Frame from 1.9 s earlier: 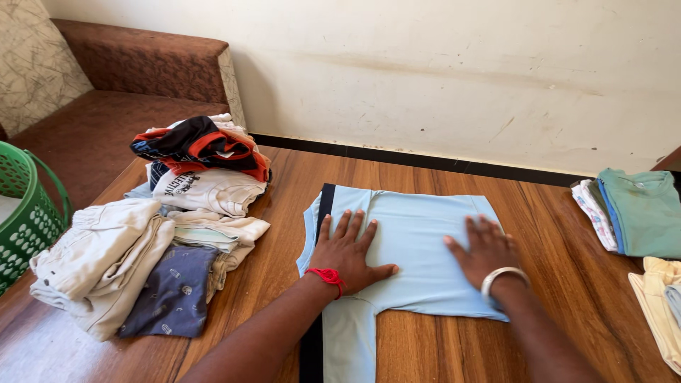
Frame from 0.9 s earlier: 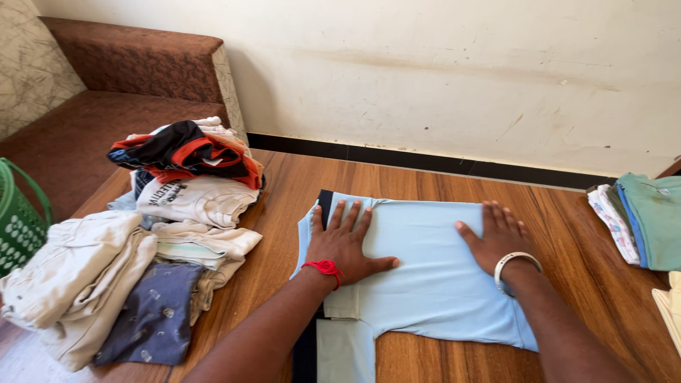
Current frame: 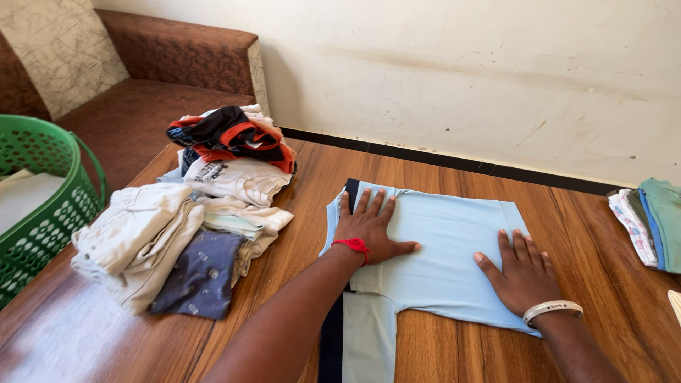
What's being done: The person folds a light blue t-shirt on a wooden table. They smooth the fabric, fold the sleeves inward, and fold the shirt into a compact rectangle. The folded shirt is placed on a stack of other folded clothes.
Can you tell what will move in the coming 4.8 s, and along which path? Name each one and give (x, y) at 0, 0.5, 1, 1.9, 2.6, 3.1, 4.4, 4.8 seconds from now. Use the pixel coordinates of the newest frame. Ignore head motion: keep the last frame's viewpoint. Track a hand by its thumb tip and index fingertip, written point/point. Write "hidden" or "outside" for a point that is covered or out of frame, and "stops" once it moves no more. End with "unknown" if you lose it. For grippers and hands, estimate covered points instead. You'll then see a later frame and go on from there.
left hand: (419, 250)/(391, 196) (372, 263)/(372, 233) (369, 295)/(364, 226) (399, 206)/(375, 177) (362, 219)/(354, 190) (361, 220)/(352, 189) (358, 328)/(359, 314) (360, 312)/(361, 303)
right hand: (478, 257)/(503, 232) (481, 255)/(508, 233) (364, 264)/(369, 228) (350, 272)/(368, 230) (354, 273)/(372, 230) (354, 217)/(367, 193) (375, 340)/(378, 332) (368, 381)/(368, 356)

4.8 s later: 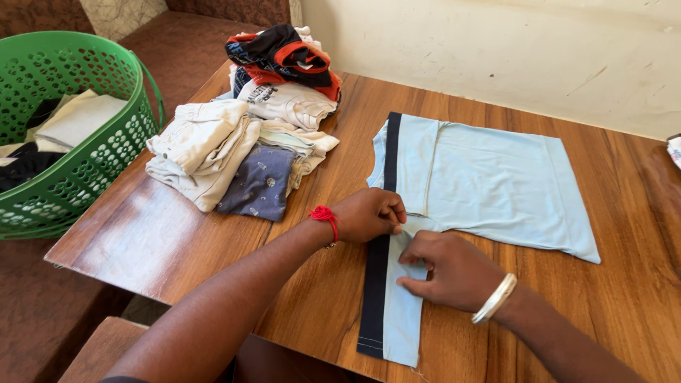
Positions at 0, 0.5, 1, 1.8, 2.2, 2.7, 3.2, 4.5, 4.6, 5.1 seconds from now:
left hand: (399, 231)/(399, 224) (405, 243)/(394, 209) (393, 202)/(394, 215) (392, 213)/(398, 200) (394, 190)/(388, 168) (382, 187)/(381, 170) (386, 189)/(378, 173) (428, 181)/(415, 156) (432, 170)/(421, 148) (439, 150)/(429, 121)
right hand: (406, 285)/(407, 265) (418, 207)/(418, 214) (410, 256)/(405, 210) (429, 177)/(423, 172) (439, 116)/(438, 113) (421, 128)/(422, 120) (415, 124)/(423, 110) (383, 210)/(397, 165) (377, 207)/(399, 164) (375, 202)/(403, 163)

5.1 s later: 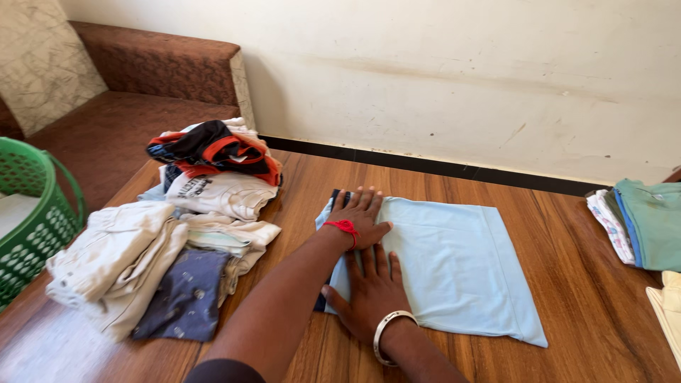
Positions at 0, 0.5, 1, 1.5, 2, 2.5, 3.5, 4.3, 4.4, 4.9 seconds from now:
left hand: (389, 222)/(378, 192) (363, 227)/(354, 197) (348, 229)/(345, 203) (352, 244)/(346, 203) (350, 239)/(340, 202) (377, 264)/(368, 234) (347, 271)/(342, 238) (347, 291)/(341, 241) (345, 291)/(336, 240) (325, 294)/(317, 246)
right hand: (325, 290)/(353, 243) (326, 286)/(354, 240) (328, 281)/(365, 239) (324, 227)/(341, 201) (374, 224)/(397, 202) (345, 292)/(349, 247) (411, 288)/(426, 256) (319, 283)/(333, 246) (319, 285)/(336, 247) (335, 298)/(361, 255)

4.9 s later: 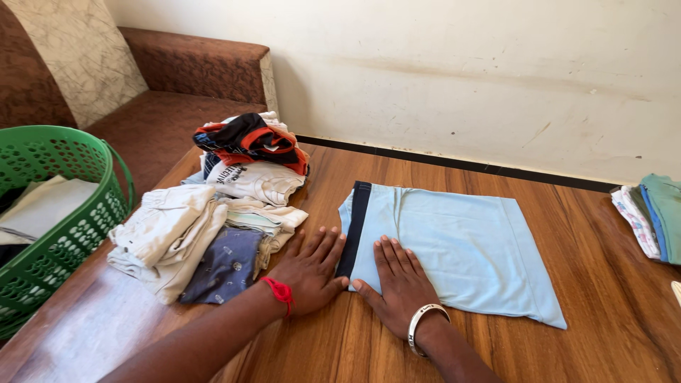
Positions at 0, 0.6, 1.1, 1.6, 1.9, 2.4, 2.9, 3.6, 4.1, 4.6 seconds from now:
left hand: (347, 278)/(339, 234) (393, 220)/(382, 196) (408, 233)/(382, 196) (376, 223)/(363, 194) (389, 235)/(362, 195) (393, 236)/(362, 194) (390, 237)/(363, 194) (386, 258)/(363, 212) (388, 257)/(369, 205) (388, 260)/(365, 215)
right hand: (357, 282)/(381, 242) (359, 285)/(378, 248) (485, 261)/(516, 249) (395, 230)/(411, 209) (464, 224)/(494, 209) (414, 221)/(434, 198) (381, 208)/(388, 186) (326, 203)/(349, 180) (314, 213)/(339, 193) (319, 188)/(349, 163)

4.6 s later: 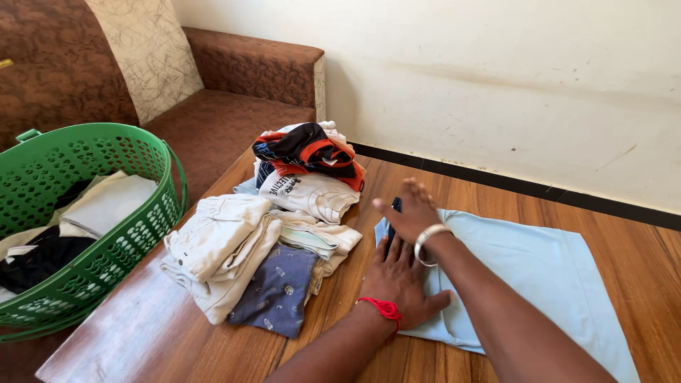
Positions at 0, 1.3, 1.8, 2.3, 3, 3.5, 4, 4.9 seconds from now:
left hand: (449, 295)/(423, 240) (420, 280)/(412, 228) (425, 304)/(387, 237) (417, 282)/(420, 243) (438, 273)/(414, 232) (480, 304)/(445, 240) (460, 294)/(445, 242) (475, 312)/(434, 239)
right hand: (373, 203)/(406, 178) (389, 248)/(411, 224) (423, 269)/(447, 238) (399, 283)/(426, 250) (517, 292)/(512, 284) (536, 306)/(561, 277) (440, 261)/(444, 239) (474, 248)/(482, 225)

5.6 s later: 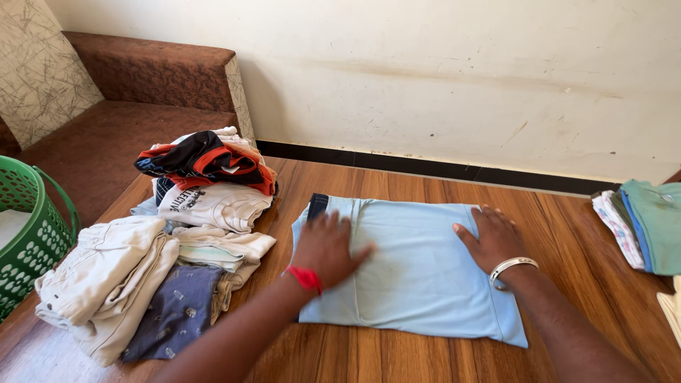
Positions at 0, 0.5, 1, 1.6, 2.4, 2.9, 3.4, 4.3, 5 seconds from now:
light blue t-shirt: (406, 264) (401, 251) (407, 264) (406, 291) (401, 282) stops
left hand: (369, 248)/(343, 223) (328, 200)/(335, 197) (320, 206)/(329, 206) (328, 256)/(326, 242) (368, 250)/(356, 219) (362, 253)/(335, 216) (339, 250)/(309, 211) (377, 269)/(352, 220) (374, 269)/(356, 220)
right hand: (458, 229)/(476, 210) (463, 210)/(462, 198) (486, 221)/(486, 214) (492, 278)/(486, 265) (442, 248)/(468, 221) (394, 233)/(405, 203) (328, 248)/(345, 222) (415, 251)/(451, 222) (354, 253)/(377, 221)

